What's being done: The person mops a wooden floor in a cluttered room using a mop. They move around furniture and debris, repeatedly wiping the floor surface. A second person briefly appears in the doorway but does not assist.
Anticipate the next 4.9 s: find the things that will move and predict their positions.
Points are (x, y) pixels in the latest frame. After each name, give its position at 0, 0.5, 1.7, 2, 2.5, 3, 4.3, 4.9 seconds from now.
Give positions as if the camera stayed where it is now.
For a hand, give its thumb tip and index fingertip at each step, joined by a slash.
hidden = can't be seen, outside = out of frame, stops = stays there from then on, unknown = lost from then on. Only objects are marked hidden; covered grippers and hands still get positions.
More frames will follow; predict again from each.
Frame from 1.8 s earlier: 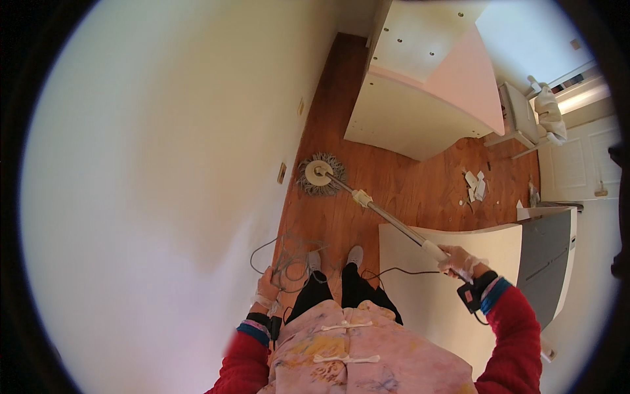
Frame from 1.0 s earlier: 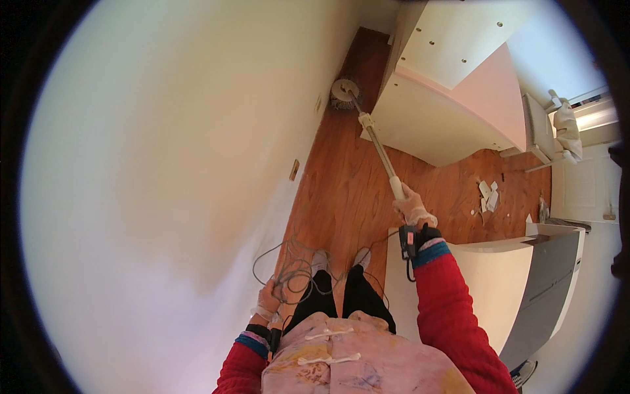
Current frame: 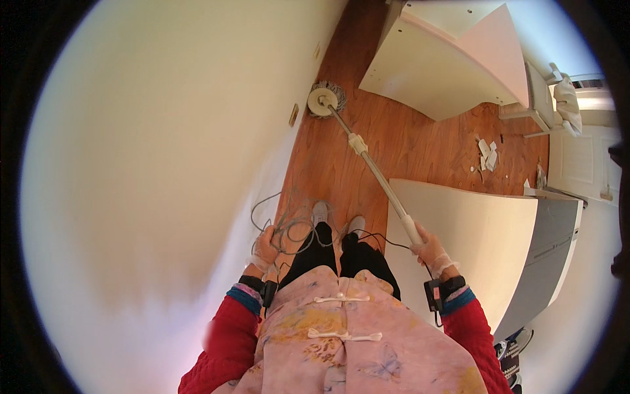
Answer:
spin mop with grey head and white-and-steel handle: (374, 169) (373, 168) (367, 142) (369, 147) (375, 137) (373, 141) (365, 129) (342, 137)
coiled grey cable: (287, 225) (289, 179) (260, 159) (261, 159) (264, 146) (262, 145) (258, 150) (256, 161)
left hand: (277, 235)/(276, 231) (281, 188)/(280, 185) (241, 172)/(242, 174) (241, 166)/(243, 169) (243, 154)/(246, 158) (243, 152)/(245, 156) (240, 162)/(243, 165) (239, 171)/(241, 175)
right hand: (411, 249)/(414, 224) (422, 243)/(422, 219) (440, 205)/(433, 183) (448, 209)/(438, 185) (464, 190)/(450, 165) (466, 186)/(449, 162) (474, 162)/(451, 139) (438, 140)/(412, 130)

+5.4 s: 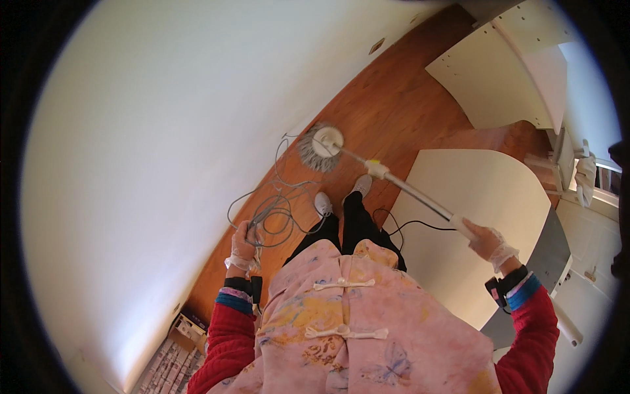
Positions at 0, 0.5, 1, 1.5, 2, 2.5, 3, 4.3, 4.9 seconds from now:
spin mop with grey head and white-and-steel handle: (402, 185) (426, 162) (394, 219) (431, 196) (468, 177) (497, 191) (501, 211) (431, 119) (442, 141)
right hand: (472, 243)/(464, 218) (475, 229)/(474, 202) (456, 267)/(449, 242) (483, 246)/(480, 223) (505, 233)/(509, 206) (520, 236)/(525, 220) (519, 242)/(525, 233) (478, 169)/(476, 151) (501, 204)/(500, 185)

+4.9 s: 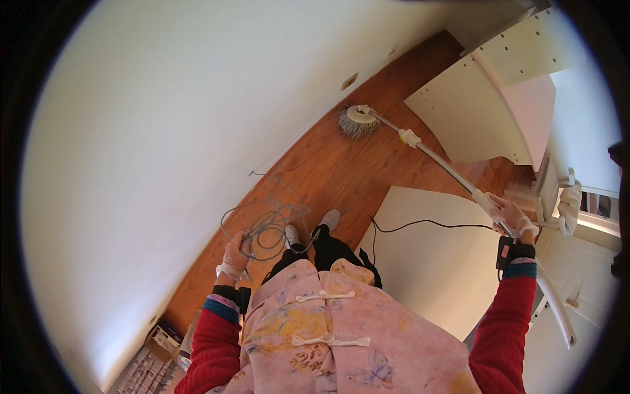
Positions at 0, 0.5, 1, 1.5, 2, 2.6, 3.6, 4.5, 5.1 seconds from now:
spin mop with grey head and white-and-steel handle: (435, 158) (421, 146) (415, 159) (410, 162) (382, 200) (394, 182) (414, 183) (414, 170) (408, 175)
coiled grey cable: (264, 231) (265, 235) (267, 223) (273, 190) (285, 182) (295, 148) (345, 89) (342, 86) (351, 51)
left hand: (249, 239)/(248, 236) (250, 244)/(249, 241) (251, 229)/(252, 230) (252, 199)/(257, 202) (266, 189)/(269, 192) (281, 144)/(285, 146) (329, 80)/(337, 81) (341, 85)/(337, 90) (359, 47)/(350, 42)
right hand: (493, 210)/(490, 195) (457, 187)/(456, 179) (464, 199)/(461, 189) (466, 199)/(461, 186) (440, 218)/(429, 204) (451, 208)/(446, 192) (458, 222)/(457, 205) (454, 228)/(458, 212) (446, 238)/(452, 220)

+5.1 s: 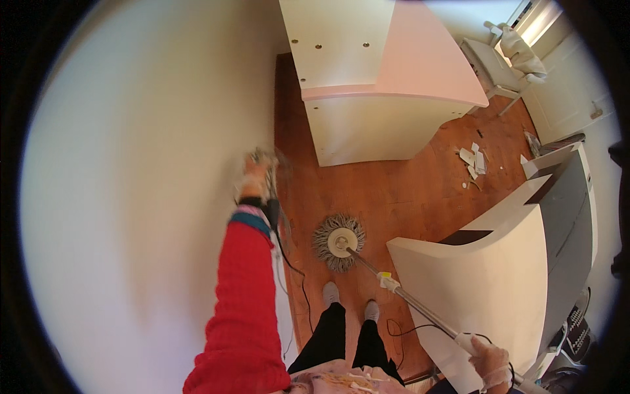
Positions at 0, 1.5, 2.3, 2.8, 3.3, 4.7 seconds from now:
spin mop with grey head and white-and-steel handle: (415, 304) (364, 263) (380, 267) (415, 291) stops
left hand: (268, 157)/(254, 153) (370, 265)/(376, 274) (395, 270)/(400, 275) (414, 286)/(416, 286) (399, 278)/(408, 278) (411, 281)/(416, 286)
right hand: (471, 362)/(475, 341) (413, 337)/(415, 319) outside/(472, 373) outside/(494, 388) outside/(474, 391) (539, 393)/(547, 369)

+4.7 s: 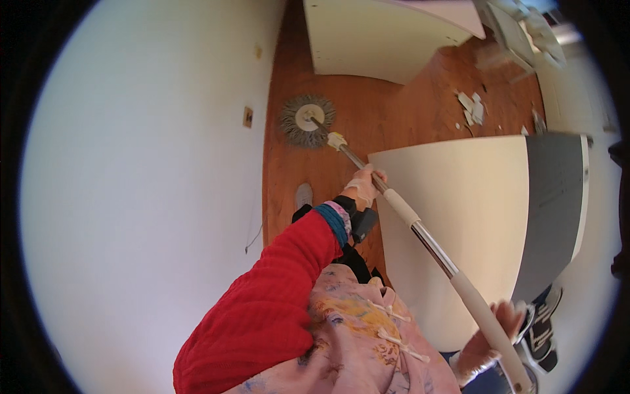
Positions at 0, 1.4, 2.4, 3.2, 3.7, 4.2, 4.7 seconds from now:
spin mop with grey head and white-and-steel handle: (372, 175) (323, 220) (320, 234) (298, 259) (291, 261) (293, 259) (290, 283)
left hand: (371, 164)/(376, 170) (356, 189)/(364, 192) (355, 204)/(359, 207) (313, 222)/(315, 222) (303, 220)/(304, 220) (311, 214)/(314, 212) (296, 233)/(298, 234)
right hand: (505, 338)/(518, 311) (548, 313)/(544, 305) (571, 347)/(567, 336) (497, 189)/(510, 187) (479, 222)/(488, 206) (470, 336)/(468, 327) (456, 315)/(451, 307)

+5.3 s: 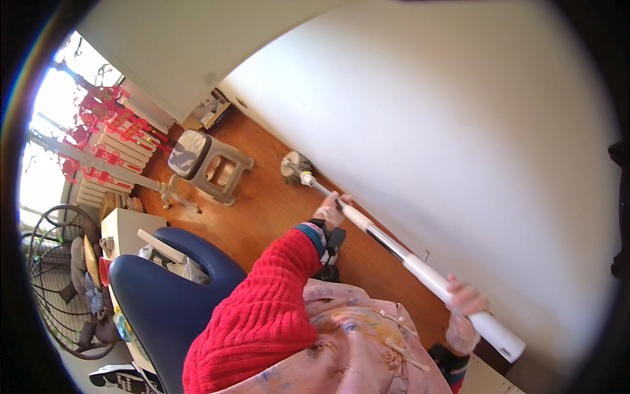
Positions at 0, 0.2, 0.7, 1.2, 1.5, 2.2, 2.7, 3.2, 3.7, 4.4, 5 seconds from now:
spin mop with grey head and white-and-steel handle: (330, 195) (347, 207) (375, 218) (444, 282) (460, 306) (476, 338) (447, 302) (378, 254) (304, 266) (358, 217) (305, 257)
left hand: (336, 192)/(342, 195) (339, 195)/(347, 198) (376, 219)/(381, 222) (459, 295)/(461, 300) (482, 327)/(480, 335) (493, 368)/(488, 373) (473, 325)/(468, 329) (397, 255)/(399, 259) (305, 259)/(307, 261) (378, 225)/(379, 230) (313, 255)/(315, 256)
right hand: (456, 312)/(465, 312) (465, 318)/(474, 312) (497, 327)/(503, 321) outside/(543, 387) unknown

